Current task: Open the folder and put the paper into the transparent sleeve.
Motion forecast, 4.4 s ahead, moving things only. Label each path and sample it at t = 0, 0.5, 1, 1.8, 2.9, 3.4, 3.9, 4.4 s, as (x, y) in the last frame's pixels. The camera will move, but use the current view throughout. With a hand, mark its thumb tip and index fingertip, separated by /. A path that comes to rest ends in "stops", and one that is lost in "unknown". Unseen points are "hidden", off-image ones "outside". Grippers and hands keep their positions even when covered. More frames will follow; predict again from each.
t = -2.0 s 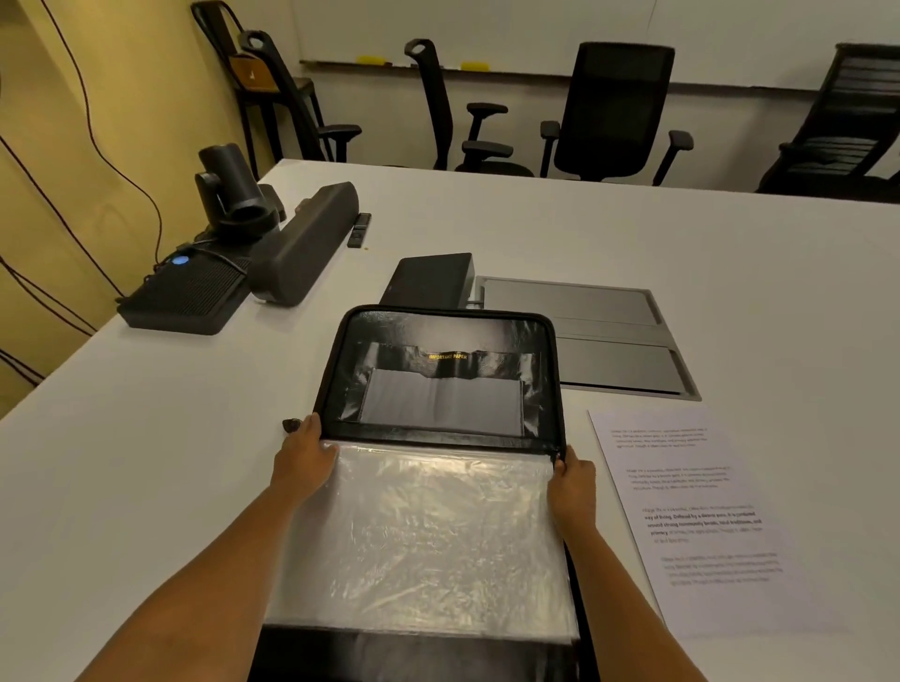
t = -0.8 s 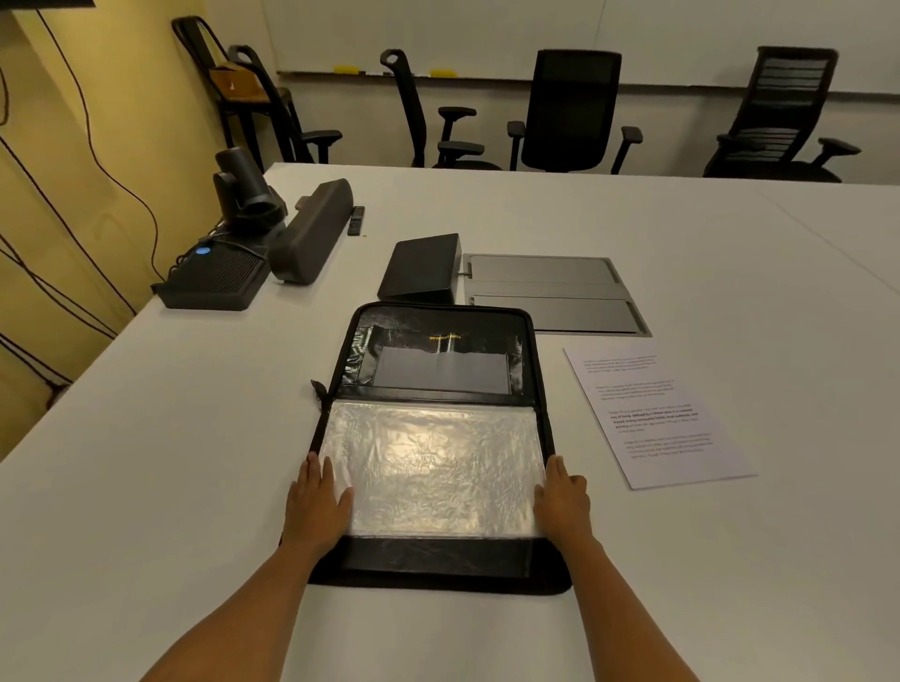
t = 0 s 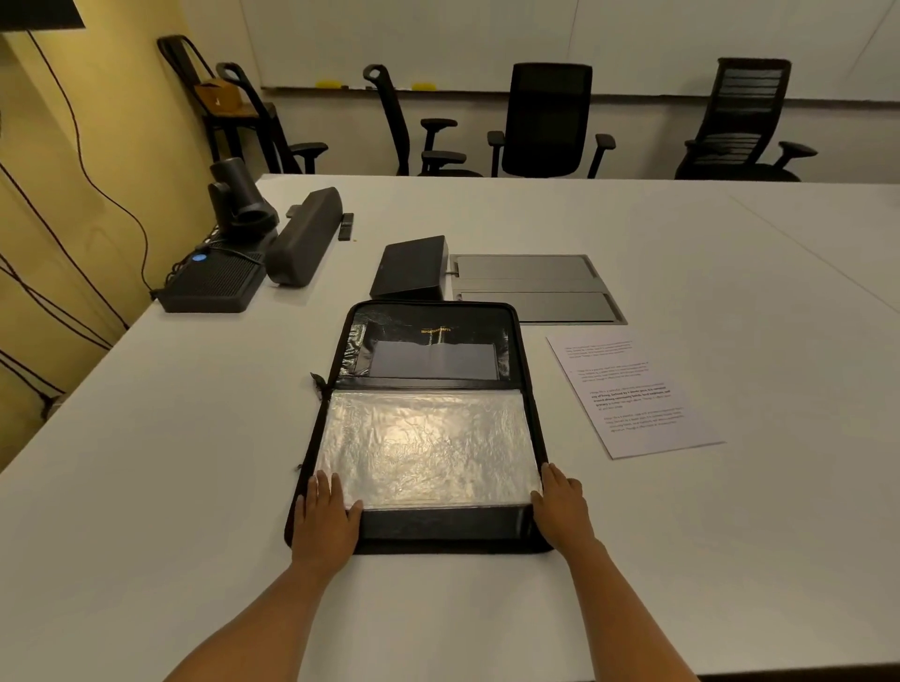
printed white paper: (626, 389) (626, 389) (626, 389) (629, 391) (629, 392) (632, 364) (600, 352) (561, 382)
left hand: (356, 497)/(330, 468) (472, 431)/(451, 414) (586, 407)/(571, 395) (585, 399)/(594, 410) (592, 390)/(586, 379) (592, 367)/(590, 353) (573, 353)/(567, 343) (535, 363)/(542, 356)
right hand: (537, 488)/(546, 459) (599, 433)/(603, 412) (683, 418)/(691, 401) (678, 398)/(688, 402) (660, 415)/(680, 401) (676, 365)/(657, 360) (643, 356)/(632, 341) (622, 363)/(610, 354)

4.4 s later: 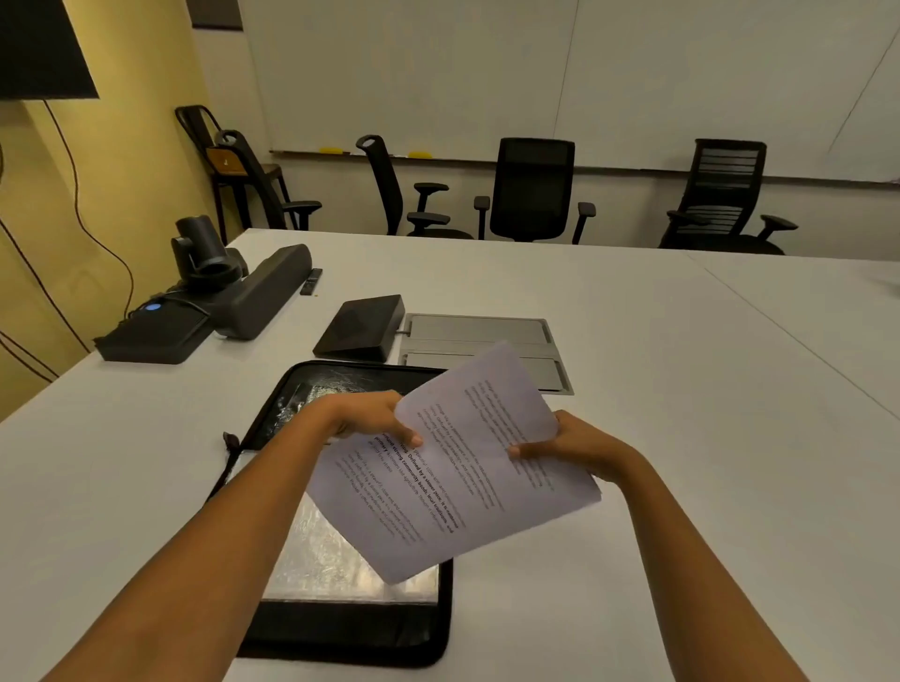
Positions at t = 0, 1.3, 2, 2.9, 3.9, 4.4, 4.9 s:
printed white paper: (450, 464) (537, 417) (553, 446) (538, 517) (537, 539) (533, 537) (528, 537)
left hand: (419, 443)/(429, 435) (405, 540)/(411, 542) (408, 547)/(401, 486) (440, 551)/(420, 501) (438, 552)/(427, 540) (438, 516)/(432, 498) (444, 499)/(430, 459)
right hand: (509, 448)/(505, 435) (579, 459)/(585, 443) (600, 485)/(603, 467) (588, 552)/(590, 535) (587, 587)/(586, 561) (589, 582)/(581, 555) (584, 575)/(580, 551)

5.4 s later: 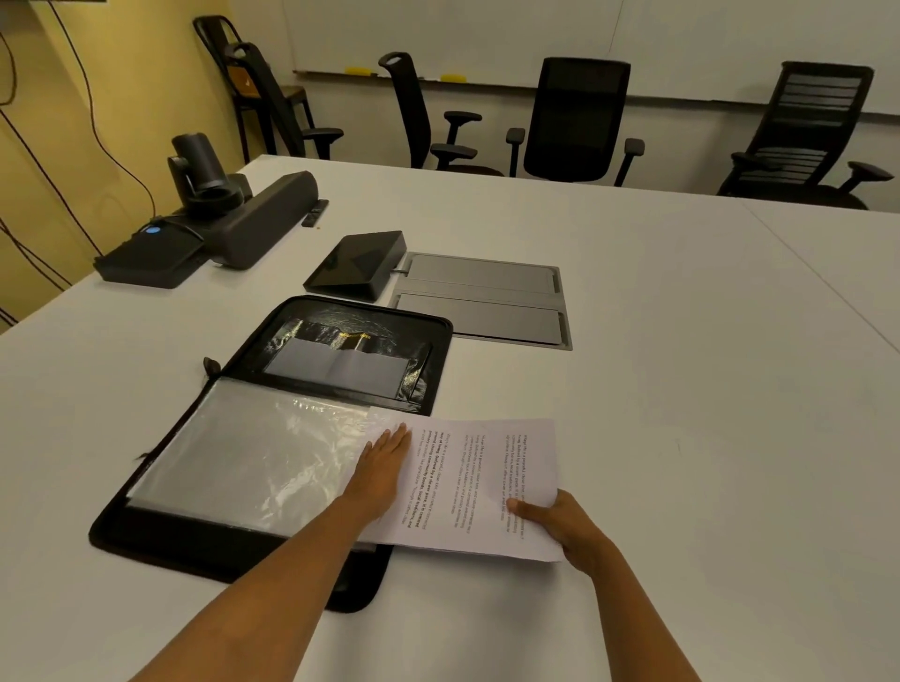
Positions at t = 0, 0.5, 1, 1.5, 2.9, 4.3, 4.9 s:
printed white paper: (450, 481) (447, 494) (402, 491) (407, 485) (342, 480) (320, 469) (302, 469)
left hand: (390, 467)/(402, 421) (372, 526)/(381, 469) (374, 535)/(397, 474) (387, 474)/(387, 439) (342, 505)/(342, 473) (372, 467)/(373, 427) (311, 495)/(323, 474)
right hand: (507, 506)/(509, 490) (530, 505)/(534, 495) (471, 520)/(489, 484) (513, 500)/(520, 476) (454, 509)/(461, 488) (419, 468)/(433, 450) (395, 492)/(413, 470)

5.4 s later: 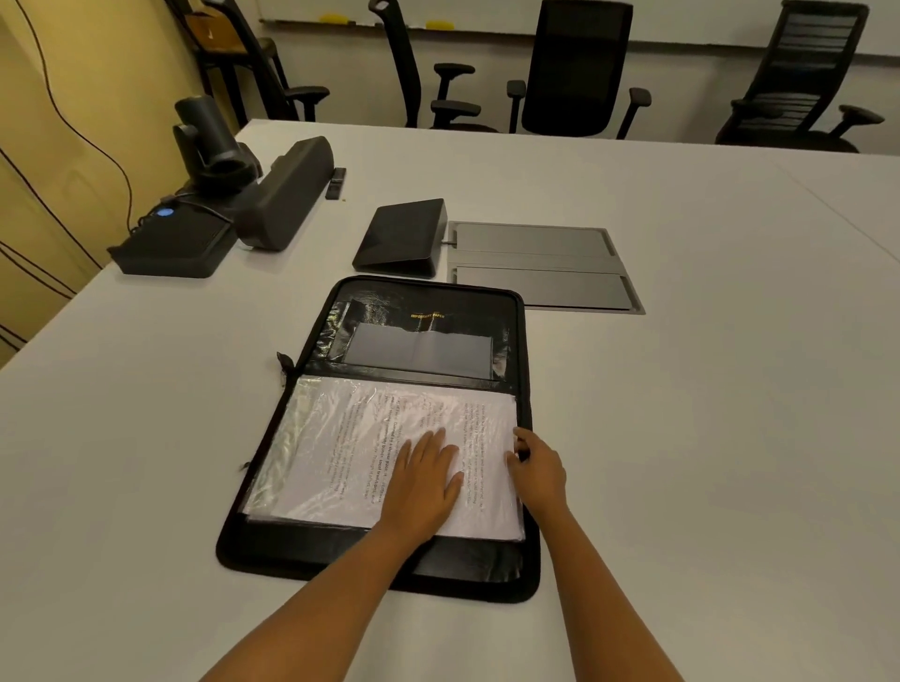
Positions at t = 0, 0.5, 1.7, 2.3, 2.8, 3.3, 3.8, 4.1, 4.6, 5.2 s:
black zippered portfolio folder: (404, 399) (404, 399) (407, 399) (406, 400) (428, 399) (426, 435) (412, 428) (403, 418) (397, 422) (406, 419)
printed white paper: (401, 457) (380, 452) (472, 428) stops
left hand: (459, 468)/(455, 436) (462, 468)/(460, 428) (286, 503)/(264, 471) (257, 498)/(249, 514) (334, 532)/(334, 541) (292, 475)/(268, 471) (260, 452)/(231, 435) (253, 436)/(217, 423) (219, 410)/(184, 424) (271, 343)/(263, 323)
right hand: (505, 448)/(513, 429) (500, 430)/(492, 424) (510, 515)/(512, 517) (540, 521)/(555, 512) (466, 511)/(492, 493) (544, 527)/(549, 501) (571, 393)/(592, 373) (560, 375)/(570, 354) (521, 413)/(544, 392) (522, 471)/(537, 436)

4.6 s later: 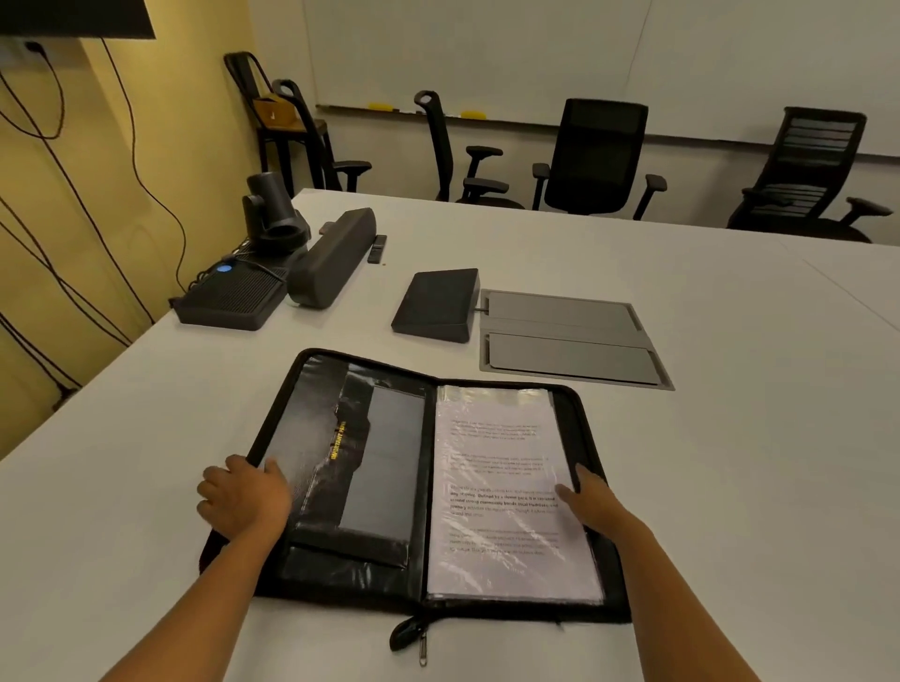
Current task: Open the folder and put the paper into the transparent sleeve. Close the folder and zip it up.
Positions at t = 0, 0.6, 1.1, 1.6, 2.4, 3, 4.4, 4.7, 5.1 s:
black zippered portfolio folder: (429, 485) (441, 491) (504, 488) (540, 481) (536, 492) (535, 492) (528, 500) stops
left hand: (267, 464)/(231, 476) (337, 405)/(328, 385) (550, 474)/(523, 423) (579, 581)/(570, 512) (451, 604)/(431, 563) (436, 617)/(433, 600) (417, 641)/(419, 637) (413, 637)/(412, 635) (415, 620)/(418, 603)
right hand: (557, 485)/(579, 464) (559, 548)/(573, 512) (575, 544)/(574, 529) (629, 488)/(599, 485) (640, 588)/(626, 559) (581, 605)/(598, 559) (447, 638)/(446, 645) (475, 621)/(477, 629) (520, 621)/(520, 633)

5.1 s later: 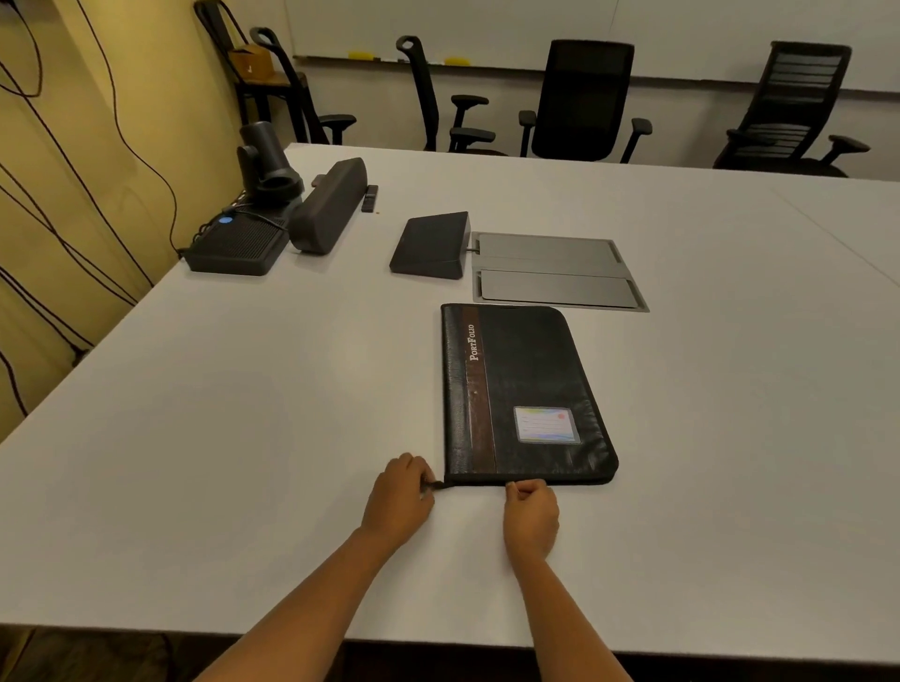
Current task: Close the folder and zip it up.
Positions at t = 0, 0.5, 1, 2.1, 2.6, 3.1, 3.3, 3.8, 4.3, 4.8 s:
left hand: (428, 486)/(429, 475) (473, 474)/(478, 443) (529, 464)/(511, 433) (602, 455)/(558, 419) (598, 451)/(582, 427) (596, 445)/(580, 421) (596, 452)/(580, 432) (613, 457)/(587, 454) (594, 389)/(564, 360) (582, 389)/(586, 354)
right hand: (513, 484)/(514, 492) (557, 486)/(556, 495) (606, 482)/(610, 491) (616, 450)/(617, 453) (612, 430)/(615, 432) (620, 432)/(622, 436) (613, 416)/(614, 418) (595, 394)/(596, 397) (592, 396)/(593, 397) (589, 366)/(586, 369)

